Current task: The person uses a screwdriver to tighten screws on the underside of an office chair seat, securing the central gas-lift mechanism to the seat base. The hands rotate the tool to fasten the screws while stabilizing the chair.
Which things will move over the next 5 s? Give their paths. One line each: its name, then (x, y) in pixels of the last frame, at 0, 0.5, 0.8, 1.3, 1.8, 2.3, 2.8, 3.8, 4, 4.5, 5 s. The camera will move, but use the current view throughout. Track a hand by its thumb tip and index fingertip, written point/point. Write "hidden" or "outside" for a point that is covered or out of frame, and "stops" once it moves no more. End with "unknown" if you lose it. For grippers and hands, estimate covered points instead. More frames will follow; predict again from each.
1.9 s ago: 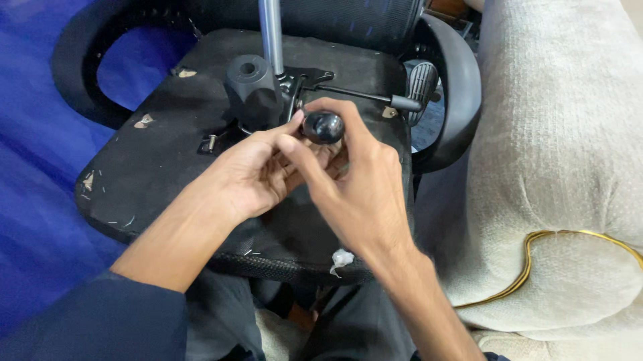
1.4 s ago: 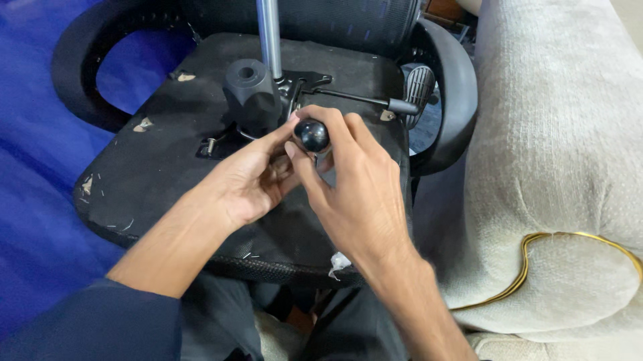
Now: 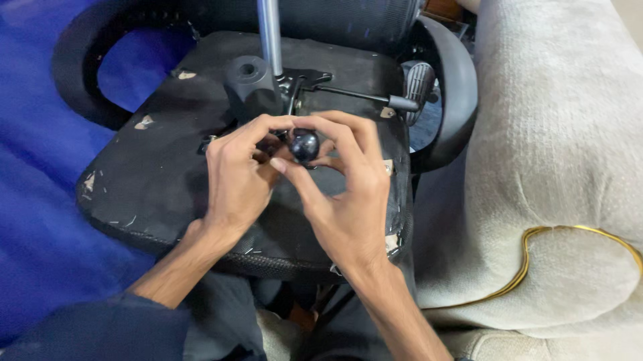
black-handled screwdriver: (304, 145) (314, 124) (313, 122) (309, 123) (316, 131) (312, 145) (314, 141) (309, 137) (313, 131) (315, 138) (311, 147)
left hand: (288, 145)/(295, 118) (298, 138)/(300, 107) (304, 138)/(305, 100) (295, 135)/(301, 106) (296, 137)/(296, 112) (294, 146)/(297, 114) (294, 145)/(299, 113) (301, 140)/(298, 121) (302, 147)/(304, 112) (301, 147)/(306, 115) (290, 151)/(297, 117)
right hand: (283, 163)/(301, 120) (297, 148)/(318, 96) (297, 137)/(313, 90) (286, 135)/(309, 84) (291, 142)/(316, 94) (284, 154)/(305, 106) (287, 150)/(305, 108) (290, 157)/(310, 104) (301, 145)/(319, 91) (299, 151)/(319, 99) (288, 158)/(300, 103)

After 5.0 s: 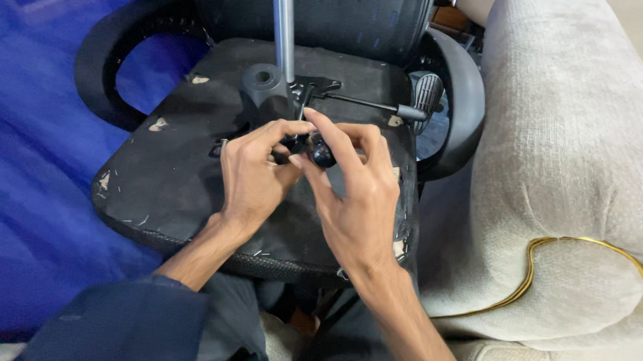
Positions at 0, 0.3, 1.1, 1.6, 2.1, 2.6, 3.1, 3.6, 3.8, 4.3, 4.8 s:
black-handled screwdriver: (320, 150) (320, 149) (324, 155) (327, 160) (326, 164) (323, 164) (317, 168) (329, 173) (319, 175) (330, 172) (327, 170)
left hand: (299, 154)/(307, 121) (288, 147)/(299, 148) (304, 131)/(315, 155) (306, 135)/(311, 148) (305, 138)/(309, 145) (308, 134)/(315, 143) (311, 136)/(307, 157) (311, 139)/(315, 165) (312, 139)/(316, 156) (315, 136)/(316, 164) (303, 153)/(313, 155)
right hand: (299, 160)/(312, 108) (316, 165)/(318, 107) (309, 167)/(323, 118) (311, 152)/(334, 126) (299, 158)/(334, 136) (302, 173)/(314, 130) (306, 186)/(319, 144) (308, 174)/(332, 141) (302, 188)/(320, 143) (307, 171)/(331, 145) (308, 169)/(333, 155)

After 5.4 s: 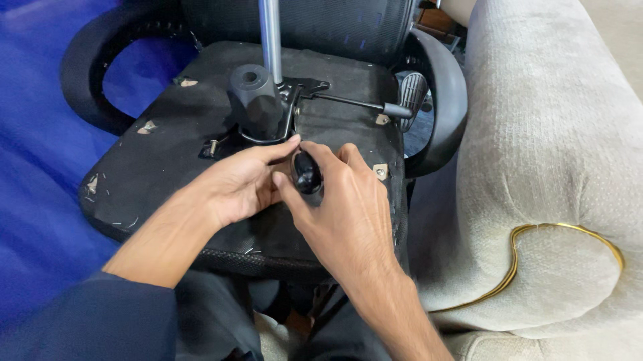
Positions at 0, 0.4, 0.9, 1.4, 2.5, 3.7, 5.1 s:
black-handled screwdriver: (305, 171) (315, 166) (309, 166) (308, 175) (299, 181) stops
left hand: (299, 135)/(307, 151) (298, 132)/(307, 163) (292, 145)/(301, 156) (301, 145)/(301, 168) (293, 152)/(301, 161) (297, 155)/(304, 173) (296, 156)/(290, 187)
right hand: (282, 180)/(310, 144) (300, 172)/(319, 142) (323, 136)/(304, 154) (294, 176)/(329, 144) (309, 163)/(313, 149) (277, 185)/(323, 154) (278, 193)/(325, 156)

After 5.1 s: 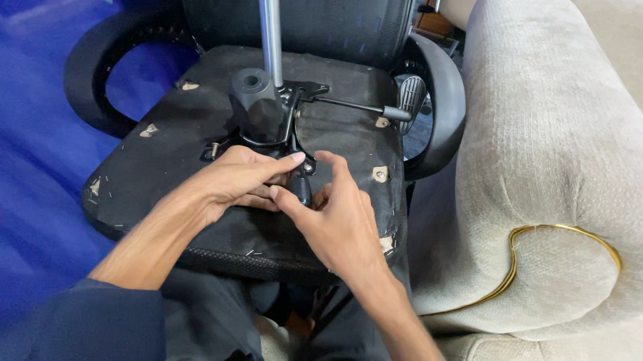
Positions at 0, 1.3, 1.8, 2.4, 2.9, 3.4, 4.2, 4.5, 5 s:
left hand: (296, 157)/(290, 188) (298, 155)/(301, 186) (293, 159)/(304, 179) (293, 161)/(301, 176) (297, 160)/(304, 179) (294, 161)/(295, 185) (302, 156)/(300, 181) (297, 158)/(302, 176) (292, 157)/(300, 181)
right hand: (278, 194)/(324, 156) (287, 175)/(306, 159) (281, 176)/(312, 162) (272, 183)/(311, 162) (276, 197)/(317, 150) (291, 185)/(320, 161) (285, 183)/(314, 163) (299, 174)/(311, 165) (291, 187)/(312, 164)

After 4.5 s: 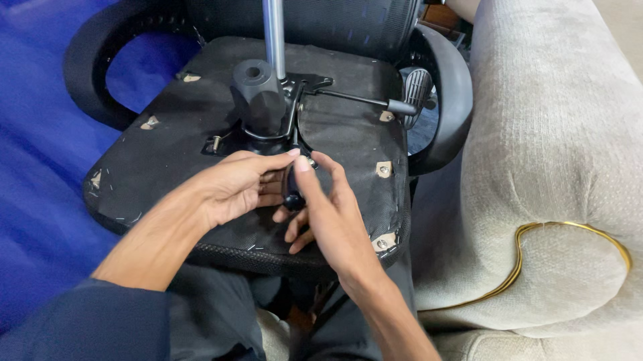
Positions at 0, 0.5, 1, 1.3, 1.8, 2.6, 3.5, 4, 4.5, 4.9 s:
black-handled screwdriver: (293, 185) (291, 184) (294, 172) (298, 181) (297, 173) (307, 153) (313, 135) (316, 125) (306, 135) (303, 132)
left hand: (298, 150)/(304, 168) (293, 149)/(301, 173) (286, 150)/(311, 172) (290, 150)/(298, 174) (283, 165)/(281, 151) (297, 165)/(302, 125) (297, 145)/(306, 111) (299, 142)/(301, 111) (297, 138)/(293, 116) (294, 140)/(291, 117)
right hand: (300, 166)/(312, 157) (293, 178)/(314, 156) (287, 183)/(302, 161) (277, 188)/(296, 161) (294, 185)/(299, 143) (299, 165)/(311, 129) (302, 152)/(313, 103) (298, 139)/(315, 103) (291, 146)/(307, 106) (289, 146)/(300, 105)

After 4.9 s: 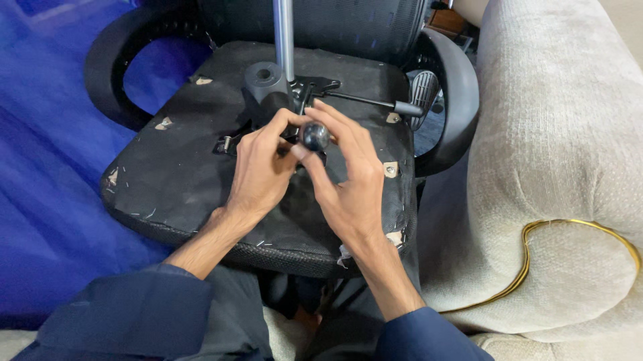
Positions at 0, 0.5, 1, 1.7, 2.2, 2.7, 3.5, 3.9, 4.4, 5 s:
black-handled screwdriver: (314, 136) (324, 126) (324, 127) (322, 132) (326, 135) (324, 143) (328, 133) (330, 137) (326, 146) (323, 150)
left hand: (305, 144)/(302, 122) (311, 136)/(312, 108) (309, 144)/(312, 112) (307, 142)/(309, 116) (313, 145)/(317, 111) (309, 156)/(316, 118) (314, 147)/(311, 120) (315, 148)/(317, 117) (310, 155)/(309, 126) (308, 152)/(307, 124)
right hand: (301, 149)/(312, 110) (311, 143)/(323, 103) (314, 143)/(328, 105) (309, 148)/(322, 107) (313, 151)/(326, 110) (306, 152)/(328, 112) (311, 148)/(329, 108) (311, 147)/(327, 110) (307, 152)/(323, 112) (303, 154)/(321, 112)

